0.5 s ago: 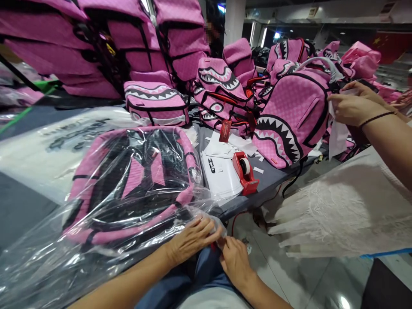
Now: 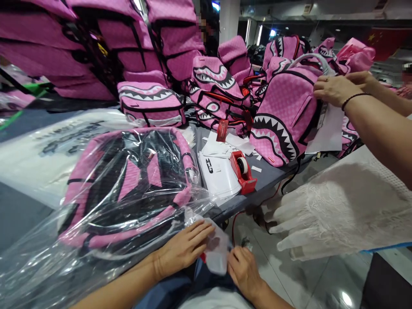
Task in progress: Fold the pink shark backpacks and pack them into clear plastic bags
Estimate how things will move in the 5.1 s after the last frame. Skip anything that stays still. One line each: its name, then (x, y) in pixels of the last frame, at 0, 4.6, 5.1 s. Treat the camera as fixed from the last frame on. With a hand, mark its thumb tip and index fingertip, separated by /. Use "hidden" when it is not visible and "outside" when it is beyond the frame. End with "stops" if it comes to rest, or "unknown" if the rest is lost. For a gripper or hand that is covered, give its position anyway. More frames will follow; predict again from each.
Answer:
clear plastic bag: (119, 206) (139, 208) (130, 210)
left hand: (203, 243)/(212, 242) (39, 285)/(36, 272) (126, 262)/(123, 265)
right hand: (234, 259)/(225, 256) (224, 196)/(225, 199) (227, 196)/(225, 199)

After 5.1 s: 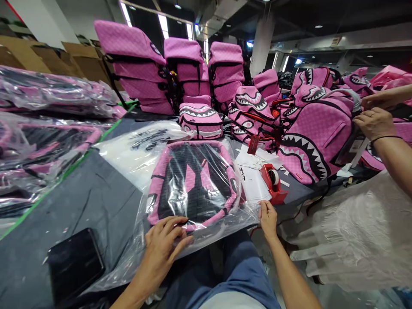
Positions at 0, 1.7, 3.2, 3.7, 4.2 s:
right hand: (262, 201)/(257, 205) (279, 197)/(283, 207) (255, 196)/(254, 195) (279, 184)/(282, 191) (276, 198)/(282, 210)

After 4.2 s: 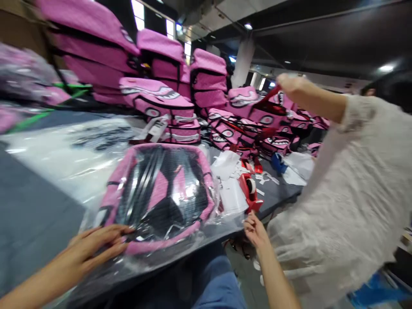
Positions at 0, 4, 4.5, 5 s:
pink shark backpack: (156, 98) (146, 85) (148, 129) (151, 220)
right hand: (254, 207)/(258, 218) (173, 87)/(178, 90) unknown

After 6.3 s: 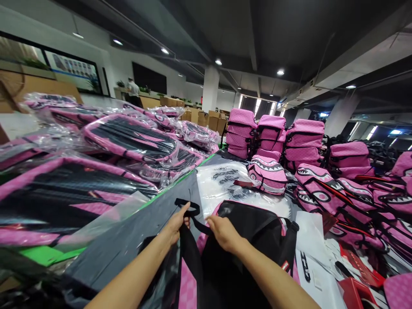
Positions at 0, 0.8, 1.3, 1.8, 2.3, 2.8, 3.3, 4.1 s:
pink shark backpack: (241, 257) (239, 285) (244, 266) (242, 253) (246, 270) (246, 273) (236, 259) (229, 303)
left hand: (196, 198)/(194, 209) (225, 202)/(219, 200) (246, 208)/(240, 207) unknown
right hand: (207, 219)/(201, 219) (215, 223)/(212, 218) (271, 262)/(271, 264) (290, 233)/(291, 231) (321, 232)/(329, 245) (260, 206)/(267, 204) (256, 221)/(260, 207) (256, 237)/(256, 232)

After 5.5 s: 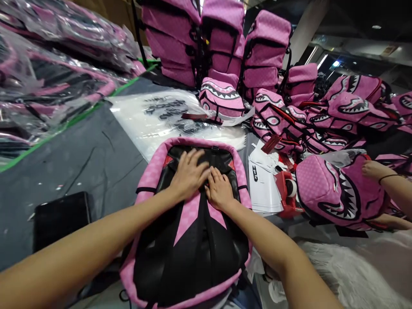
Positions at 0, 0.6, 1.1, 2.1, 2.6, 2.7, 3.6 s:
pink shark backpack: (192, 219) (193, 214) (196, 210) (189, 182) (193, 181) (193, 181) (195, 178)
clear plastic bag: hidden hidden hidden (178, 126) (178, 128) (178, 128) (171, 115)
left hand: (208, 172)/(211, 170) (203, 203)/(208, 191) (204, 215)/(205, 192) (214, 190)/(208, 166) (209, 180)/(209, 169) (207, 180)/(208, 169) (197, 163)/(188, 151)
right hand: (203, 186)/(204, 171) (184, 282)/(182, 267) (197, 211)/(192, 210) (193, 137)/(196, 138) (193, 133)/(195, 135) (189, 141)/(192, 140) (177, 111)/(185, 120)

